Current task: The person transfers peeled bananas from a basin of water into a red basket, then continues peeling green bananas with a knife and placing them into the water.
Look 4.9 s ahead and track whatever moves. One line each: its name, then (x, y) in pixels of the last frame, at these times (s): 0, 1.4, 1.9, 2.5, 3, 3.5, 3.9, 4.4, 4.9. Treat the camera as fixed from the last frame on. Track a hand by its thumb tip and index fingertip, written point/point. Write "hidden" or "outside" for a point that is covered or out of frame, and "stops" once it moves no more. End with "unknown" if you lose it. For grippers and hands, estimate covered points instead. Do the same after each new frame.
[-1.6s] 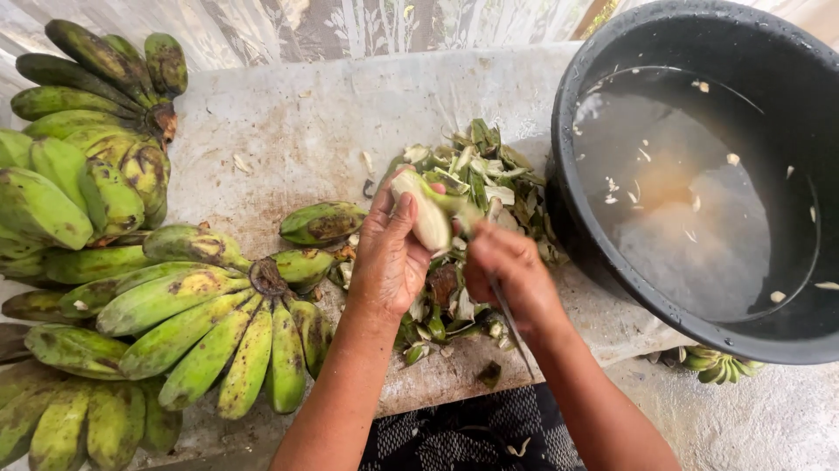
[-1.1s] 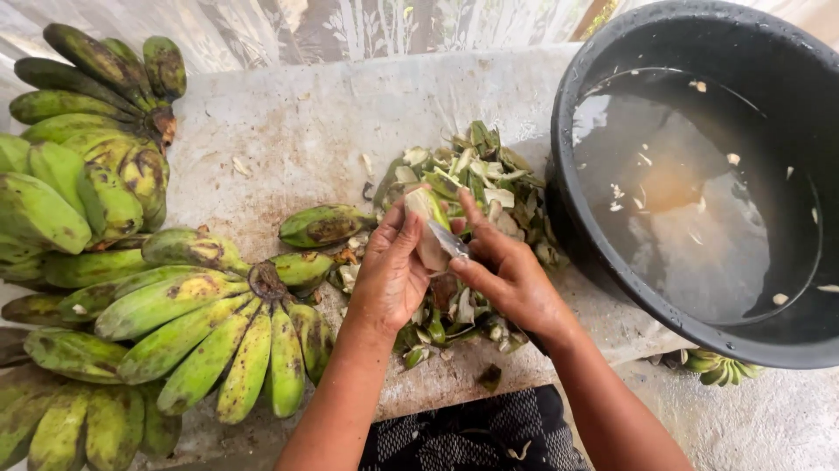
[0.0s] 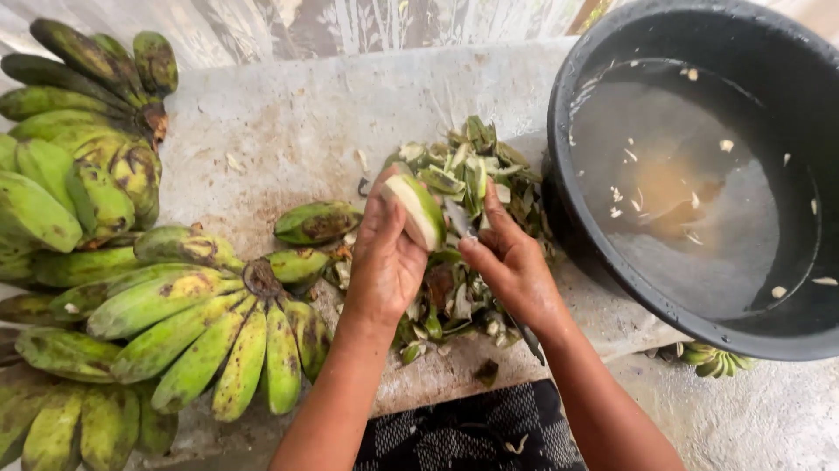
partly peeled pale banana: (414, 211) (402, 215) (399, 220) (407, 215) (407, 214) (407, 219) (412, 223) (408, 223) (413, 235)
metal kitchen knife: (492, 275) (473, 299) (516, 269) (467, 273) (473, 287) (497, 278) (477, 292) (467, 306) (480, 291)
left hand: (393, 205)/(396, 167) (403, 225)/(401, 191) (372, 200)/(400, 177) (376, 200)/(392, 191) (385, 205)/(397, 179) (385, 213)/(402, 180) (399, 222)/(406, 190) (407, 232)/(397, 193) (417, 234)/(413, 195)
right hand: (463, 247)/(486, 184) (449, 247)/(428, 209) (485, 207)/(482, 174) (434, 278)/(441, 209) (458, 252)/(445, 216) (465, 235)/(485, 174) (442, 261)/(432, 217) (446, 242)/(427, 215) (461, 225)/(453, 197)

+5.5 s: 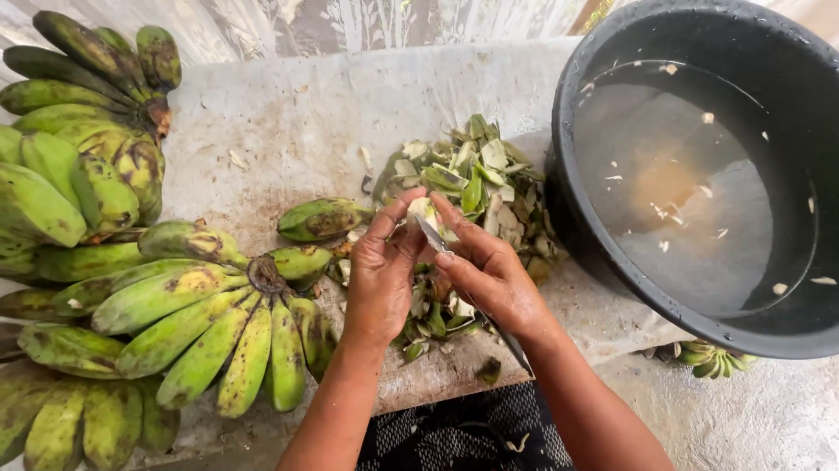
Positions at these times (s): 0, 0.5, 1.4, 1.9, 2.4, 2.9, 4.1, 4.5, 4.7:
partly peeled pale banana: (425, 220) (428, 234) (423, 217) (424, 233) (415, 206) (410, 221) (420, 219) stops
metal kitchen knife: (475, 290) (508, 277) (481, 272) (531, 268) (475, 271) (507, 261) (490, 236) (502, 227) (496, 238)
left hand: (419, 231)/(419, 195) (408, 234)/(414, 194) (401, 208)/(412, 180) (403, 218)/(419, 184) (400, 206)/(401, 165) (385, 191)/(418, 171) (407, 187)/(435, 173) (414, 194)/(441, 180) (416, 196)/(442, 181)
right hand: (442, 260)/(439, 201) (488, 211)/(461, 190) (451, 279)/(451, 219) (510, 205)/(507, 163) (444, 273)/(441, 216) (499, 220)/(472, 207) (460, 229)/(472, 224) (471, 221)/(477, 222) (467, 227)/(478, 221)

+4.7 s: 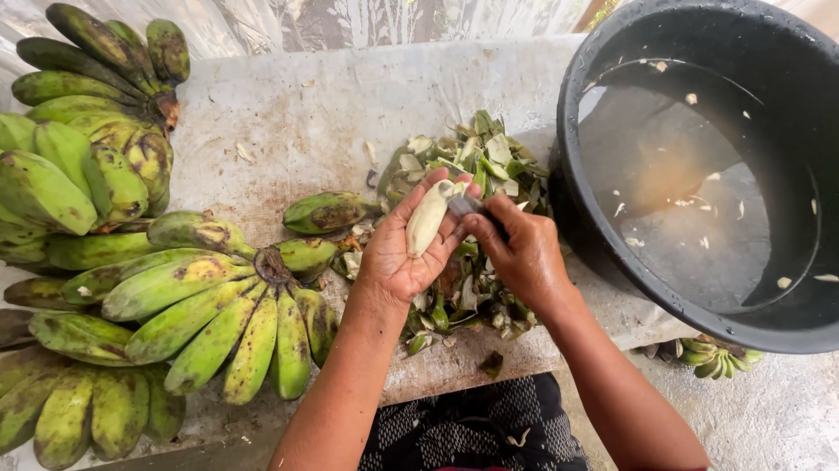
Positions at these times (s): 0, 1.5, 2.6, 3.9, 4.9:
metal kitchen knife: (499, 230) (482, 245) (491, 227) (495, 217) (488, 266)
left hand: (419, 188)/(446, 173) (414, 184)/(433, 173) (417, 184)/(435, 164) (425, 191)/(436, 167) (425, 200)/(428, 163)
right hand: (471, 219)/(481, 214) (451, 248)/(462, 239) (460, 223)/(466, 220) (467, 213)/(475, 206) (453, 257)/(463, 254)

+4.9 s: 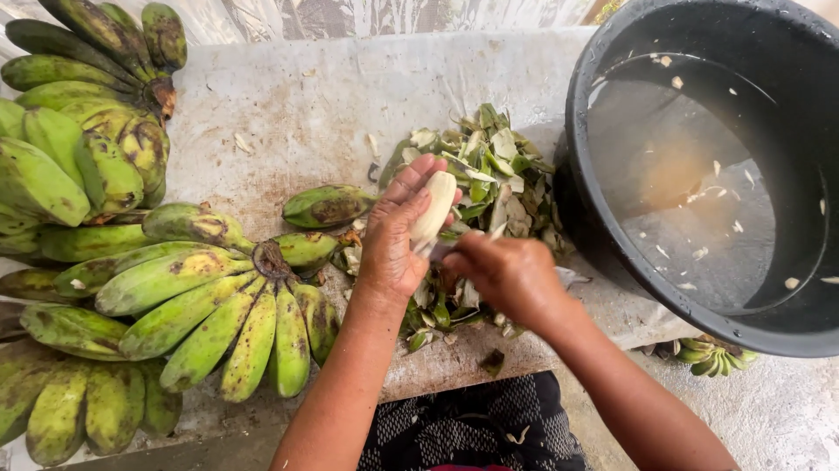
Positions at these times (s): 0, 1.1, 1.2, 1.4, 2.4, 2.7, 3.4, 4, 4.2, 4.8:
partly peeled pale banana: (434, 209) (426, 209) (427, 206) (421, 204) (427, 197) (431, 203) (422, 194) (448, 217) (475, 231) (607, 211)
metal kitchen knife: (489, 262) (511, 215) (489, 224) (486, 258) (514, 232) (507, 237) (503, 252) (516, 234) (526, 234) (647, 217)
left hand: (425, 194)/(429, 156) (370, 179)/(402, 144) (369, 178)/(387, 143) (359, 176)/(376, 141) (425, 191)/(370, 147) (462, 214)/(375, 134) (463, 204)/(442, 169) (464, 233)/(453, 178) (491, 250)/(481, 206) (321, 216)/(338, 204)
right hand: (453, 252)/(464, 249) (479, 207)/(485, 200) (457, 227)/(461, 217) (447, 253)/(452, 242) (480, 224)/(488, 219) (486, 214)/(488, 207) (494, 247)/(482, 211) (497, 225)/(495, 179) (496, 234)/(486, 195) (679, 163)/(641, 143)

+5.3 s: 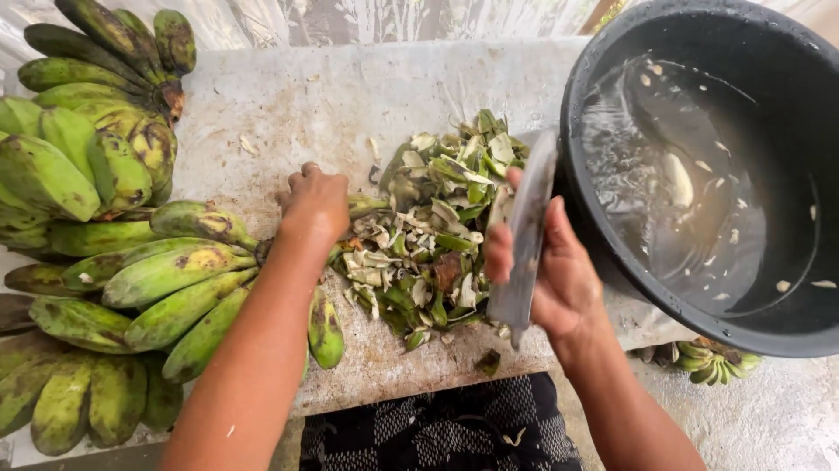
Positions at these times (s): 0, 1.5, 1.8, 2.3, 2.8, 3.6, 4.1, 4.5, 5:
green banana with dark spots: (343, 205) (458, 231) (437, 231) (365, 208) (411, 209) (420, 211) (396, 203) (406, 203) (415, 198)
metal kitchen knife: (524, 235) (499, 232) (490, 228) (508, 227) (456, 262) (487, 228) (522, 227) (513, 219) (474, 260)
left hand: (332, 216)/(334, 201) (452, 240)/(460, 212) (467, 257)/(452, 220) (364, 210)/(371, 190) (391, 210)/(417, 206) (419, 227)/(429, 198) (380, 204)/(393, 180) (384, 196)/(409, 170) (394, 196)/(403, 162)
right hand: (552, 200)/(497, 185) (504, 214)/(493, 222) (504, 207)/(482, 215) (529, 190)/(492, 202) (440, 268)/(451, 202) (499, 209)/(461, 195) (522, 185)/(534, 140) (515, 198)/(500, 158) (450, 276)/(458, 201)

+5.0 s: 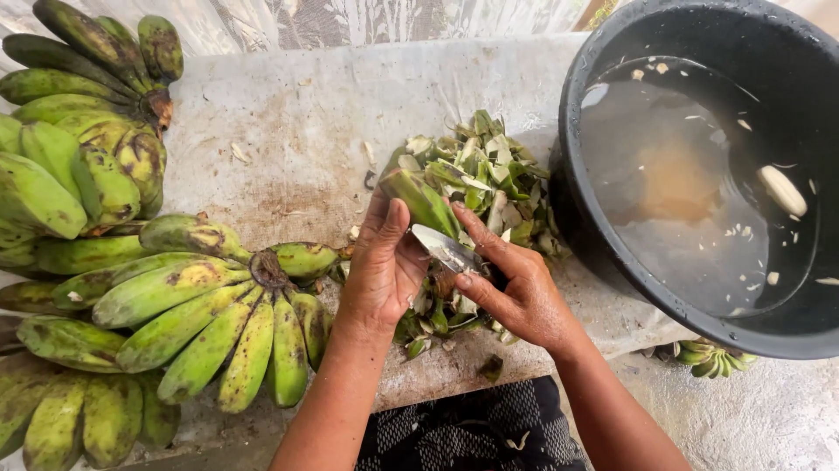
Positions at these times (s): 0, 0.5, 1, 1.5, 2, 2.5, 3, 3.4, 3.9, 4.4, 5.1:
green banana with dark spots: (419, 207) (420, 214) (422, 216) (425, 211) (429, 187) (433, 178) (448, 183) (446, 171) (439, 169) (430, 184) (422, 181)
metal kitchen knife: (480, 268) (483, 273) (474, 266) (480, 267) (487, 253) (492, 243) (512, 260) (484, 220) (490, 219) (491, 223) (482, 240)
left hand: (397, 204)/(404, 167) (394, 209)/(404, 183) (403, 219)/(403, 188) (437, 229)/(431, 187) (442, 204)/(433, 163) (451, 191)/(434, 153) (432, 180)/(443, 142) (428, 163)/(440, 131) (457, 179)/(436, 131) (397, 176)/(419, 146) (395, 162)/(416, 148)
right hand: (455, 285)/(462, 207) (453, 286)/(452, 221) (471, 259)/(460, 235) (468, 253)/(453, 200) (478, 228)/(453, 178) (486, 208)/(455, 167) (487, 212)/(466, 158) (470, 213)/(466, 155) (486, 182)/(459, 155) (497, 180)/(469, 169) (450, 246)/(452, 184)

